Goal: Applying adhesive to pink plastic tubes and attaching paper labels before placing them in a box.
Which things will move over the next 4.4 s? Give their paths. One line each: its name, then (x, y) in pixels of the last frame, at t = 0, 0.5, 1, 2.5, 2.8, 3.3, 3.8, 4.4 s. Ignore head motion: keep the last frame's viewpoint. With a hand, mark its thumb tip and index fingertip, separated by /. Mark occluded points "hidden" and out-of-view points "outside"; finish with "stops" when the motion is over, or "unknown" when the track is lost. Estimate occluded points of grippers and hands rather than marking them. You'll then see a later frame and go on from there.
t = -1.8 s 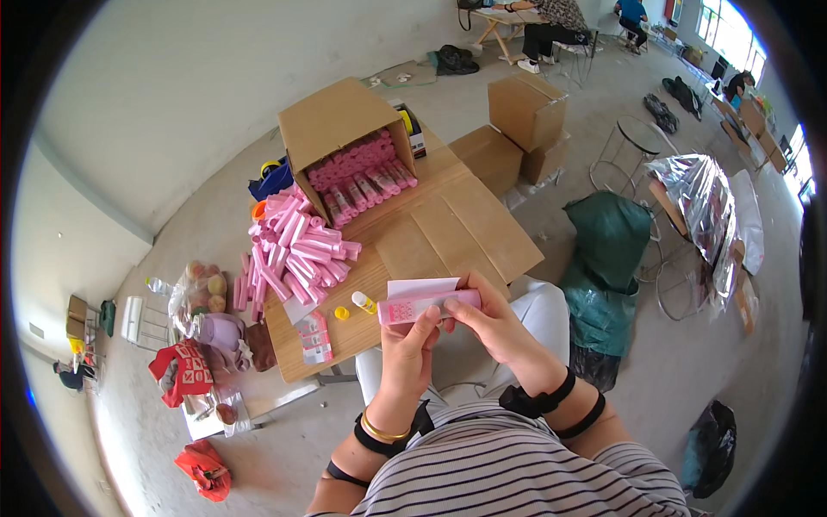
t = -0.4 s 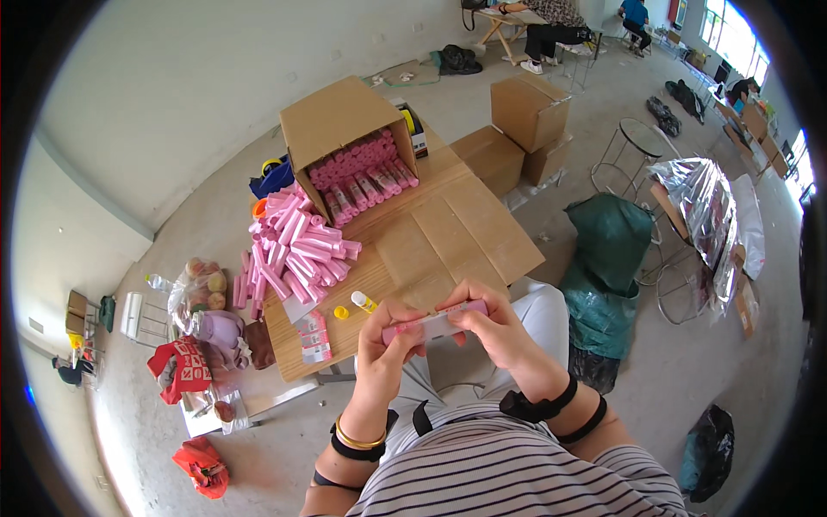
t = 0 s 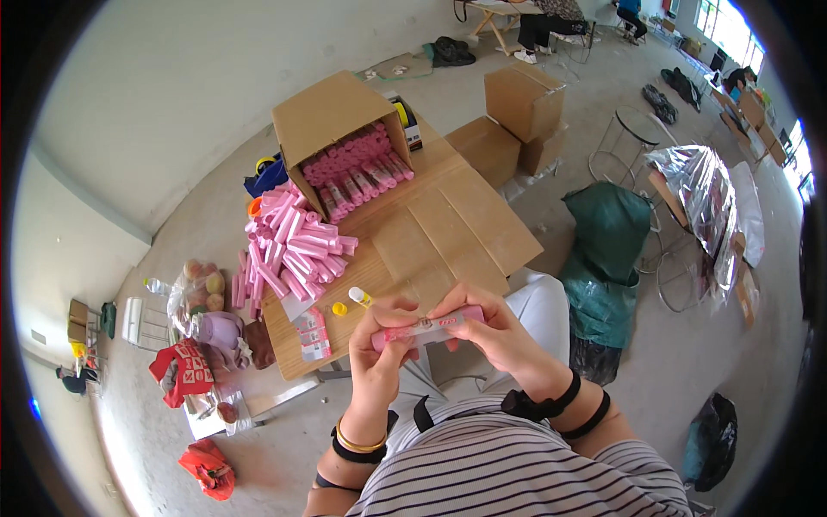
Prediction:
pink plastic tube with label: (428, 328) (434, 336) (443, 342) (422, 342) (421, 345) (409, 356) (405, 359) (398, 335)
left hand: (407, 332)/(411, 323) (410, 343)/(418, 332) (431, 361)/(432, 347) (410, 341)/(407, 330) (410, 348)/(402, 331) (399, 367)/(371, 347) (386, 374)/(342, 333) (370, 334)/(326, 292)
right hand: (449, 321)/(436, 316) (457, 327)/(442, 327) (470, 333)/(456, 338) (440, 353)/(431, 325) (438, 355)/(432, 329) (429, 365)/(422, 337) (425, 370)/(417, 343) (413, 351)/(413, 325)

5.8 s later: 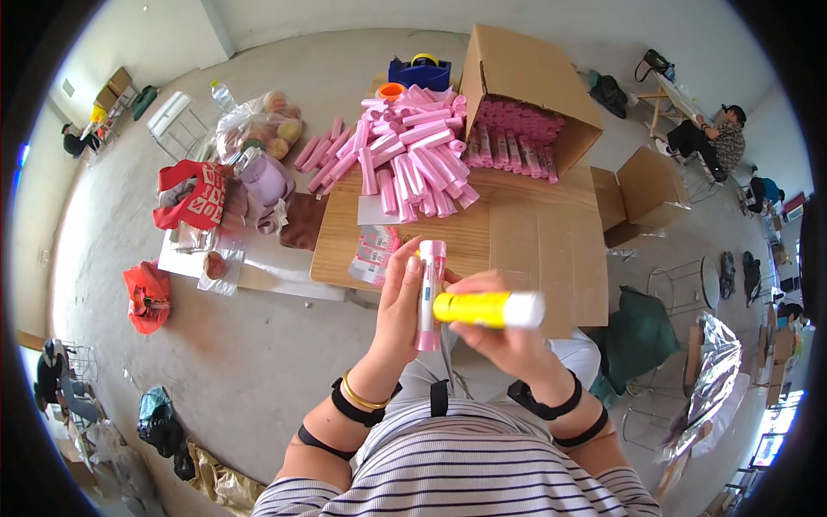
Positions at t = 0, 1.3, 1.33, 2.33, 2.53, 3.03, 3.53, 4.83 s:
pink plastic tube with label: (430, 295) (464, 344) (463, 344) (491, 438) (498, 435) (531, 385) (539, 386) (454, 288)
yellow and white glue stick: (488, 309) (508, 427) (509, 429) (624, 357) (577, 383) (592, 358) (596, 363) (467, 255)
left hand: (411, 259)/(422, 239) (442, 298)/(445, 254) (442, 298)/(445, 253) (444, 407)/(524, 312) (454, 402)/(528, 320) (503, 358)/(511, 314) (517, 376)/(520, 339) (437, 263)/(455, 269)
right hand: (456, 325)/(462, 292) (466, 409)/(487, 387) (467, 416)/(486, 394) (560, 356)/(571, 327) (536, 364)/(551, 328) (534, 364)/(545, 344) (539, 368)/(542, 355) (458, 265)/(469, 250)

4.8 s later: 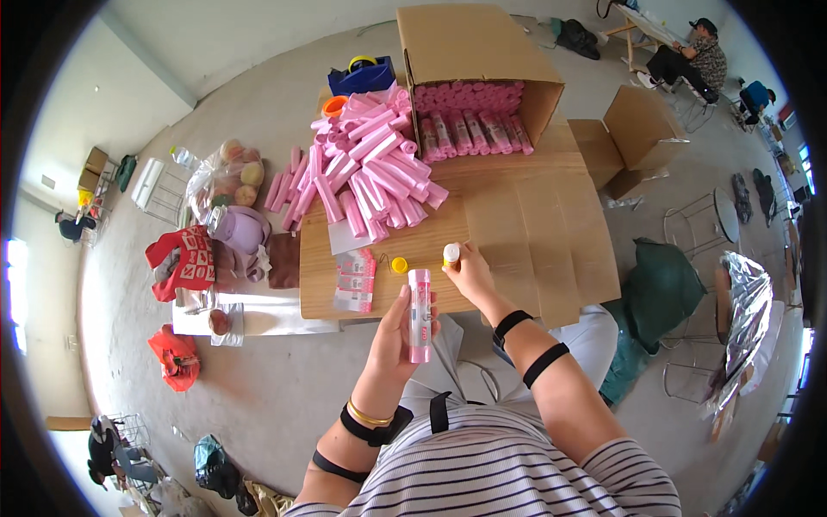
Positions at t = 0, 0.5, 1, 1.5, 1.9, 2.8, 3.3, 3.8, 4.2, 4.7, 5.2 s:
pink plastic tube with label: (419, 315) (434, 311) (518, 380) (533, 224) (534, 141) (520, 131) (520, 131) (520, 131) (520, 131) hidden hidden
left hand: (400, 288)/(423, 288) (428, 290)/(427, 271) (402, 328)/(399, 308) (346, 330)/(351, 328) (352, 310)/(366, 321) (376, 308)/(374, 295) (373, 309)/(372, 301) (372, 313)/(371, 305) (376, 315)/(375, 307) (365, 315)/(374, 326) (314, 310)/(379, 292)
right hand: (445, 269)/(452, 250) (448, 313)/(452, 301) (652, 339)/(658, 316) (534, 237)/(534, 233) (530, 147)/(538, 152) (490, 143)/(494, 125) (450, 168)/(449, 162) (484, 134)/(491, 115) (477, 141)/(479, 119) (497, 142)/(494, 132) (378, 303)/(373, 294)

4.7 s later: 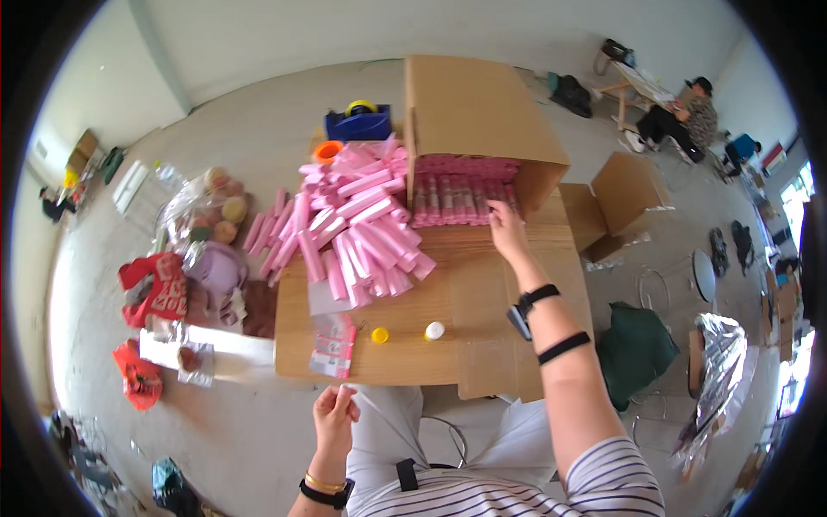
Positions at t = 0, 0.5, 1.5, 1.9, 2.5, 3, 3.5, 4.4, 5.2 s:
bunch of pink and white paper labels: (332, 345) (332, 345) (332, 345) (332, 345) (337, 333) (335, 331) (304, 349) (408, 449) (451, 497)
left hand: (342, 385)/(352, 396) (297, 393)/(365, 380) (362, 384)/(350, 361) (357, 355)/(330, 331) (343, 349)/(332, 328) (351, 352)/(339, 336) (297, 348)/(280, 325) (370, 445)/(382, 417) (448, 477)/(440, 443)
right hand: (489, 214)/(487, 203) (367, 401)/(361, 389) (398, 406)/(362, 401) (441, 398)/(428, 408) (446, 397)/(435, 407) (449, 401)/(440, 409) (447, 403)/(437, 410) (447, 434)/(428, 423) (490, 474)/(496, 462)

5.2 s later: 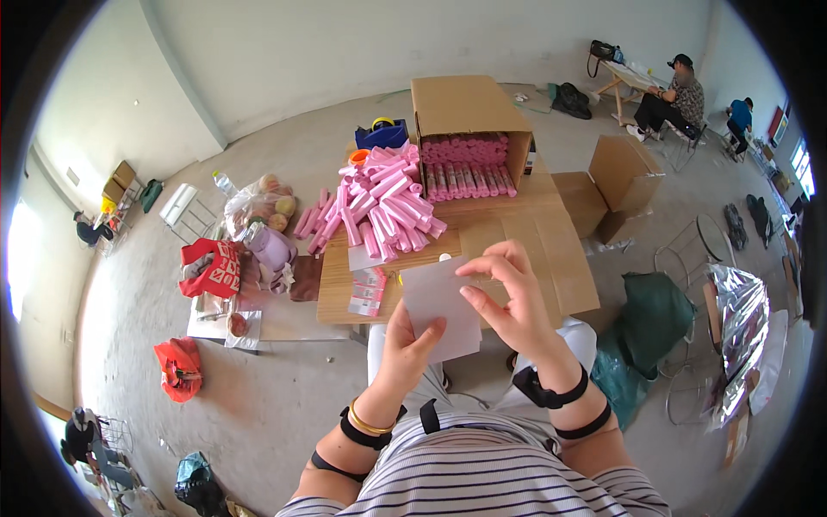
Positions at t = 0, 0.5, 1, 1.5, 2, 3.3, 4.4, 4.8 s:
bunch of pink and white paper labels: (441, 309) (451, 316) (455, 316) (455, 317) (455, 321) (414, 312) (395, 308) (390, 325)
left hand: (445, 321)/(437, 288) (451, 332)/(446, 291) (451, 333)/(448, 289) (453, 334)/(449, 291) (452, 339)/(449, 293) (412, 319)/(407, 295) (394, 326)/(397, 308) (371, 320)/(364, 309)
right hand: (469, 289)/(471, 274) (470, 292)/(471, 289) (470, 295)/(472, 287) (469, 296)/(474, 290) (464, 296)/(470, 290) (422, 305)/(430, 290) (400, 256)/(404, 263) (403, 304)/(394, 296)

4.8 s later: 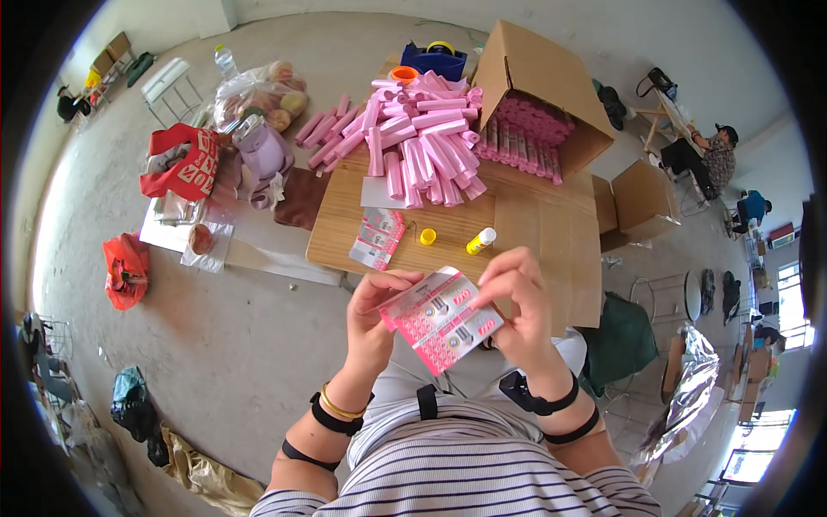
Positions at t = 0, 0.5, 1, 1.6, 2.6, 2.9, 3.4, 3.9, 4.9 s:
bunch of pink and white paper labels: (441, 319) (465, 314) (445, 292) (457, 284) (495, 314) (498, 322) (502, 325) (475, 321) (519, 314)
left hand: (411, 304)/(405, 286) (394, 288)/(384, 273) (417, 289)/(408, 255) (461, 299)/(445, 260) (492, 327)/(485, 278) (493, 335)/(492, 285) (492, 340)/(494, 289) (473, 336)/(476, 290) (516, 285)/(516, 285)
right hand: (475, 306)/(477, 299) (513, 332)/(528, 331) (493, 294)/(495, 285) (484, 281)/(499, 261) (524, 284)/(531, 272) (530, 284)/(539, 277) (535, 292)/(544, 287) (542, 293)/(540, 288) (527, 326)/(524, 318)

